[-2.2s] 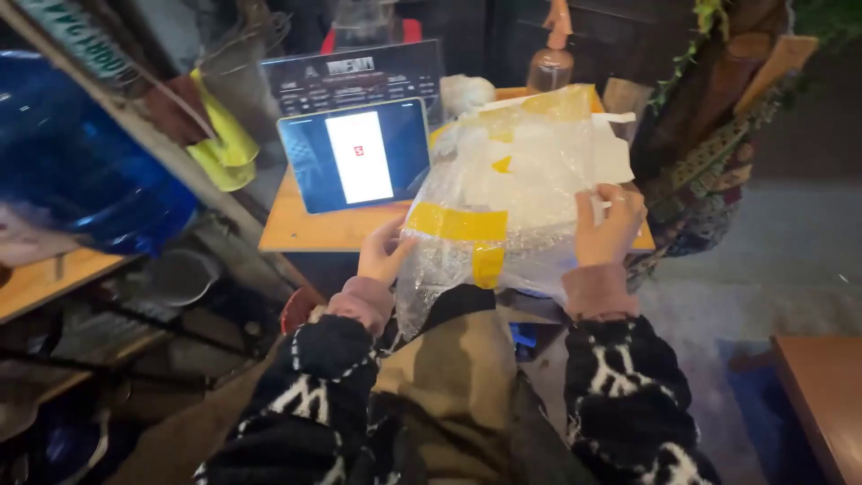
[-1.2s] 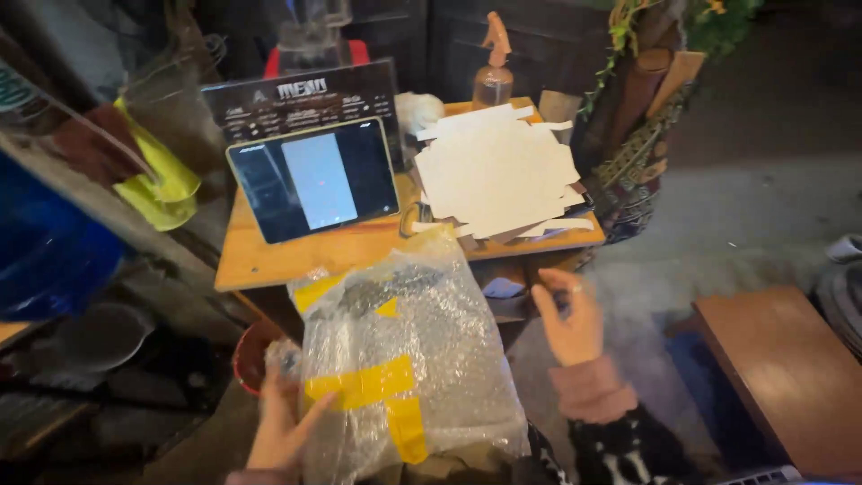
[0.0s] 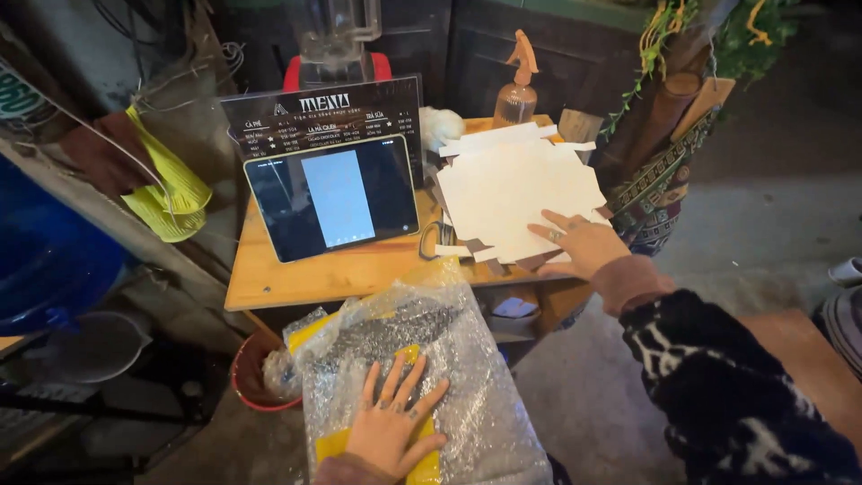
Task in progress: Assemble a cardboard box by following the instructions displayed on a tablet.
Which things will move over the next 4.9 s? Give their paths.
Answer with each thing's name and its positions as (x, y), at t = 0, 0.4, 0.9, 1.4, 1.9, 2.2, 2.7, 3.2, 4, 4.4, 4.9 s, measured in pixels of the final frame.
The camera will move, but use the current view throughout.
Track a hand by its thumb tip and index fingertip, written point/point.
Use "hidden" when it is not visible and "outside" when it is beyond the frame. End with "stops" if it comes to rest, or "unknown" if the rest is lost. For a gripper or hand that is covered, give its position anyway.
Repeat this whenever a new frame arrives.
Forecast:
bubble wrap bag with yellow tape: (411, 384) (410, 393) (412, 402) (331, 309) stops
flat brown and white cardboard box blank: (519, 191) (517, 179) (502, 121) (408, 411) (403, 396) (398, 383) (392, 383) (391, 378) stops
left hand: (450, 438)/(450, 379) (449, 446)/(447, 388) (443, 442)/(451, 380) (343, 422)/(326, 387) (334, 414)/(310, 388) stops
right hand: (543, 272)/(530, 226) (557, 231)/(536, 210) (603, 195)/(572, 176) outside (419, 230)/(403, 215) (400, 210)/(384, 194) (383, 248)/(367, 231) (383, 248)/(366, 235) (382, 242)/(367, 230) stops

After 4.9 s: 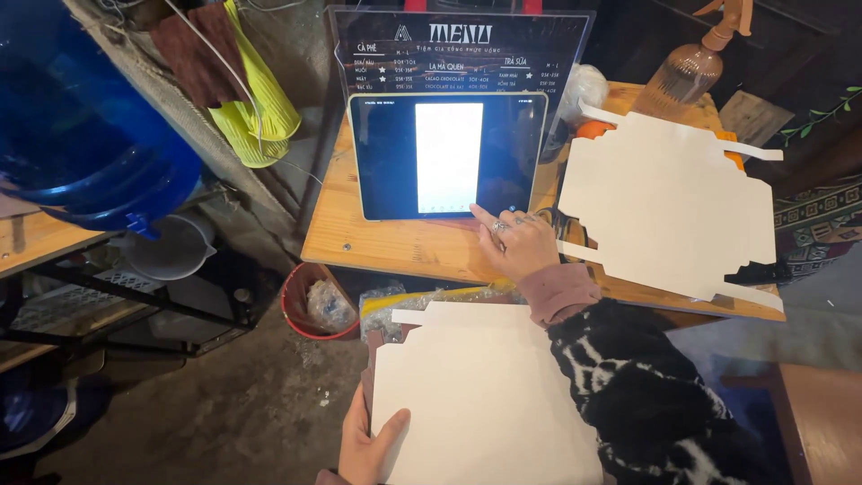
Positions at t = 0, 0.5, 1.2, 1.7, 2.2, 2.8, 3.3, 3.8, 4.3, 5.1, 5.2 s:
right hand: (488, 225)/(473, 207) (486, 226)/(473, 206) (485, 234)/(471, 216) (481, 199)/(464, 153) (481, 193)/(474, 154) (481, 194)/(473, 149) (483, 192)/(478, 147) (505, 184)/(501, 136) (504, 172)/(498, 123) (476, 167)/(472, 117) (475, 166)/(468, 117)

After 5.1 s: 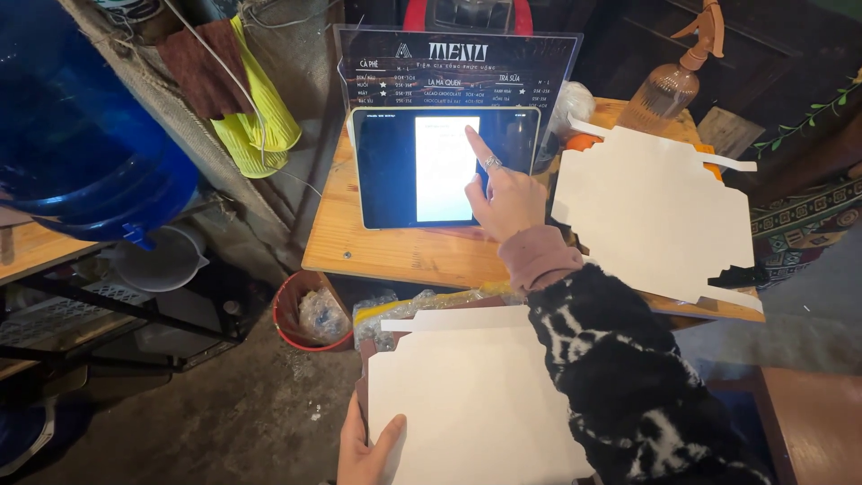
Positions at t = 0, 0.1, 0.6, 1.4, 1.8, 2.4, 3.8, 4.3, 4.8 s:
right hand: (476, 177)/(472, 129) (474, 176)/(468, 129) (441, 171)/(425, 124) (483, 201)/(458, 158) (484, 201)/(472, 161) (479, 200)/(477, 165) (476, 208)/(474, 184) (458, 223)/(449, 193) (449, 232)/(454, 225)

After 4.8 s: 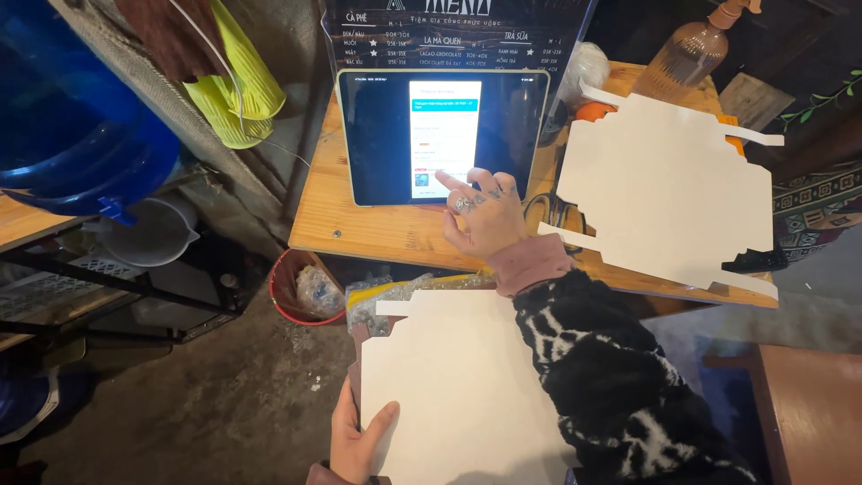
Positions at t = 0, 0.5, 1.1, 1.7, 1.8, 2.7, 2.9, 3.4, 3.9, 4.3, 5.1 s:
right hand: (444, 210)/(449, 203) (445, 212)/(444, 198) (454, 204)/(458, 203) (464, 197)/(470, 194) (463, 197)/(469, 195) (475, 188)/(479, 193) (465, 196)/(472, 205) (468, 191)/(458, 164) (483, 190)/(475, 196) stops

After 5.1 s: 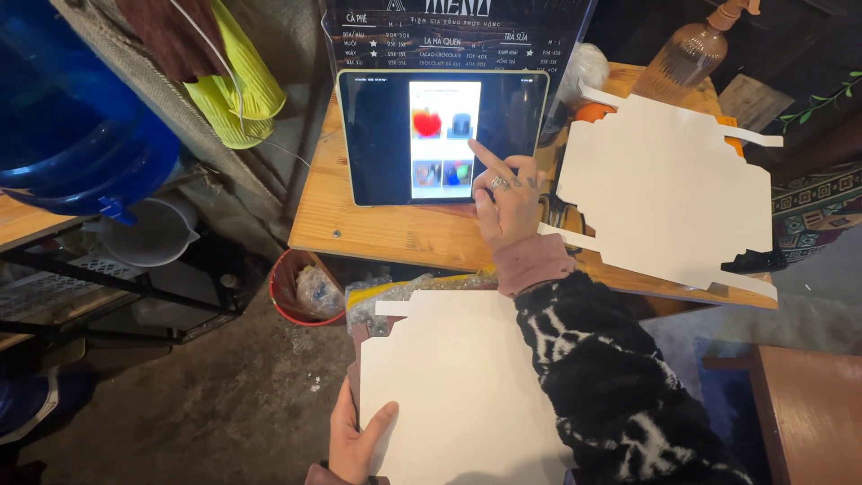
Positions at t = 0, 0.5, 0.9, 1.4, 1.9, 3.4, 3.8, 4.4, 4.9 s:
right hand: (483, 187)/(476, 197) (482, 190)/(480, 205) (481, 190)/(478, 201) (480, 190)/(476, 198) (482, 191)/(477, 199) (470, 192)/(476, 188) (482, 149)/(482, 149) (473, 197)/(481, 202) (462, 201)/(464, 203)

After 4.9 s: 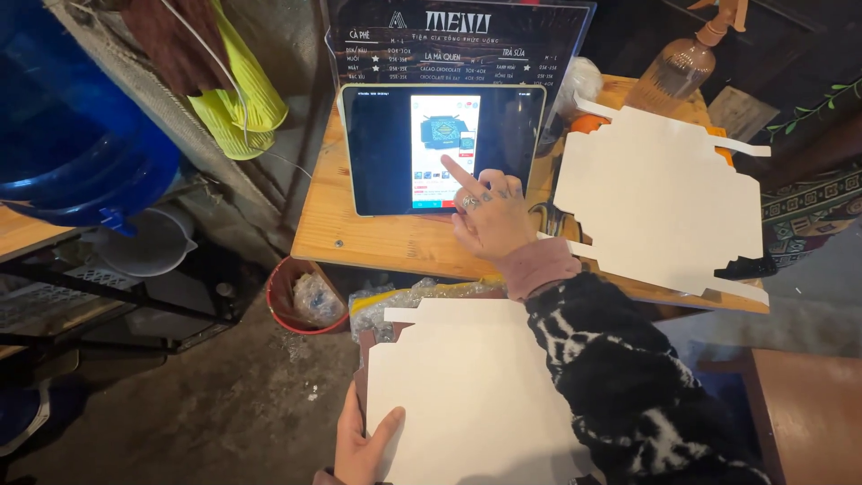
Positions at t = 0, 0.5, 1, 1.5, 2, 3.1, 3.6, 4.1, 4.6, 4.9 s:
flat brown and white cardboard box blank: (473, 388) (472, 387) (471, 387) (471, 387) (471, 387) (472, 414) (488, 399) (429, 392) (423, 325) (584, 236)
flat brown chocolate box blank: hidden hidden hidden hidden hidden hidden (365, 355) outside (561, 374) (460, 384)
left hand: (396, 405)/(375, 366) (397, 404)/(373, 364) (396, 404)/(370, 366) (396, 401)/(370, 365) (396, 402)/(372, 364) (394, 404)/(378, 367) (398, 397)/(371, 357) outside/(379, 423) (373, 400)/(367, 373) (318, 349)/(323, 310)
right hand: (463, 211)/(465, 214) (469, 210)/(480, 219) (477, 204)/(487, 218) (470, 204)/(479, 219) (471, 204)/(479, 214) (646, 277)/(629, 298) (574, 380)/(594, 362) outside (444, 458)/(412, 456) (687, 394)/(699, 364)

